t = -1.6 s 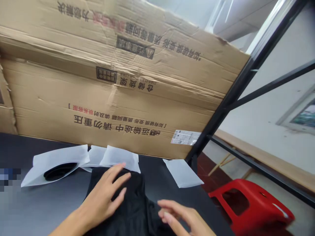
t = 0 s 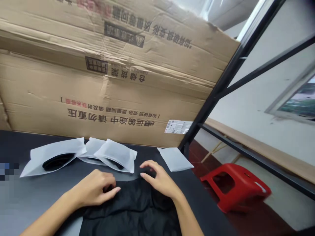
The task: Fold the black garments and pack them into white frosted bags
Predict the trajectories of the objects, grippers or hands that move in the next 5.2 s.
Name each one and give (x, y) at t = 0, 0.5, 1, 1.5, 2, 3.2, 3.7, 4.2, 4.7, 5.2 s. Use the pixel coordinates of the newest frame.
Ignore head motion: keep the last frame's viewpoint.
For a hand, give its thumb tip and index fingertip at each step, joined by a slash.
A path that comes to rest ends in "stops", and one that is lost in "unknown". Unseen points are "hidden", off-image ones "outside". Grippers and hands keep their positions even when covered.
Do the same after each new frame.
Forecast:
black garment: (132, 210) (129, 205) (126, 201) (133, 198) (137, 190) (125, 194) (147, 194) (180, 170) (187, 175) (189, 175)
white frosted bag: (175, 159) (175, 159) (175, 159) (175, 159) (175, 159) (175, 159) (175, 159) (175, 159) (149, 156) (150, 159)

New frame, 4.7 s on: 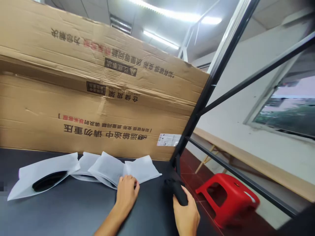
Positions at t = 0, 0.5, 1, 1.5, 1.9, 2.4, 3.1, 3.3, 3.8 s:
black garment: (176, 187) (178, 187) (156, 189) (149, 193) (149, 192) (149, 191) (158, 182) stops
white frosted bag: (142, 169) (143, 173) (149, 173) (146, 172) (143, 177) (152, 172) (159, 176) (171, 176) (159, 173)
left hand: (136, 181)/(138, 184) (139, 186)/(138, 187) (140, 188)/(142, 190) (143, 191)/(144, 194) (152, 198)/(152, 204) (141, 186)/(145, 171) (145, 200)/(153, 182) (153, 211)/(161, 191) (154, 218)/(159, 213)
right hand: (176, 193)/(181, 188) (176, 188)/(183, 188) (157, 195)/(153, 183) (154, 197)/(147, 179) (145, 189)/(143, 183) (155, 177)/(148, 174) (157, 183)/(158, 174) (163, 183)/(164, 171) (156, 180)/(152, 177)

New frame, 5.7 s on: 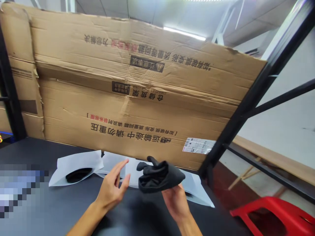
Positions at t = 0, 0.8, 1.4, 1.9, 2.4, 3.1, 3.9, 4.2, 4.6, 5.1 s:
black garment: (159, 176) (132, 182) (141, 196) (139, 193) (143, 204) (142, 222) (140, 222) (143, 222) stops
left hand: (130, 175)/(129, 159) (129, 168)/(131, 163) (115, 164)/(117, 160) (129, 185)/(132, 173) (115, 162)/(115, 164) (141, 197)/(139, 199) (137, 204)/(135, 209) (129, 196)/(132, 192) outside/(133, 197) (139, 209)/(143, 189)
right hand: (168, 175)/(164, 169) (141, 194)/(134, 183) (168, 180)/(176, 197) (150, 206)/(148, 193) (163, 193)/(168, 205) (153, 188)/(153, 191) (154, 222)/(152, 221) outside outside/(163, 212) outside/(161, 227)

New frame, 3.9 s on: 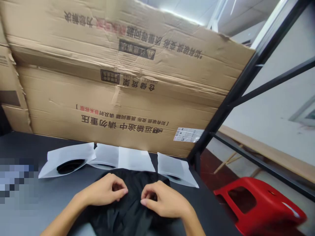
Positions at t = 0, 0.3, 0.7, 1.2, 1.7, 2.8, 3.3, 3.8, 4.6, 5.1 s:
black garment: (132, 203) (135, 203) (136, 202) (136, 204) (140, 207) hidden (122, 208) (120, 209) (121, 210) (117, 211)
left hand: (128, 188)/(128, 193) (122, 182)/(125, 178) (106, 233)/(125, 183) (130, 193)/(135, 175) (120, 211)/(126, 183) unknown
right hand: (144, 202)/(143, 202) outside outside/(153, 194) (157, 234)/(152, 206) (155, 203)/(158, 183) unknown

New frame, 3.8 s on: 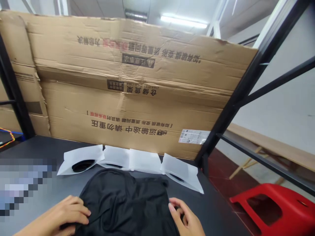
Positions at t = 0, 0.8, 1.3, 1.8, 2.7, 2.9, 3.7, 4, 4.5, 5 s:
black garment: (127, 205) (128, 205) (124, 206) (126, 213) (124, 208) (142, 209) (144, 208) (141, 206) (142, 220) (158, 223)
right hand: (171, 204)/(170, 201) (161, 190)/(160, 174) (176, 206)/(162, 202) (170, 209)/(161, 190) (163, 199)/(161, 190) (179, 196)/(174, 187) unknown

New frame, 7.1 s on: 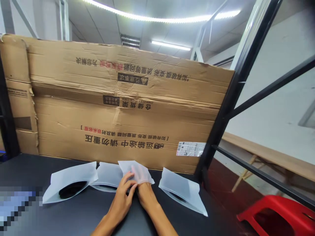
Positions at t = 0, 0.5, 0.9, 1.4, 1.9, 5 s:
black garment: (141, 187) (140, 183) (144, 184) (151, 183) (151, 186) (151, 186)
white frosted bag: (136, 172) (143, 173) (147, 175) (149, 174) (150, 178) (150, 178)
white frosted bag: (107, 177) (107, 177) (107, 177) (114, 176) (115, 173) (110, 178)
black garment: (105, 186) (105, 186) (105, 186) (108, 185) (110, 183) outside
left hand: (134, 184)/(138, 184) (134, 184)/(138, 185) (133, 182)/(136, 179) (115, 185)/(121, 178) (106, 180)/(111, 175) (93, 221)/(102, 208)

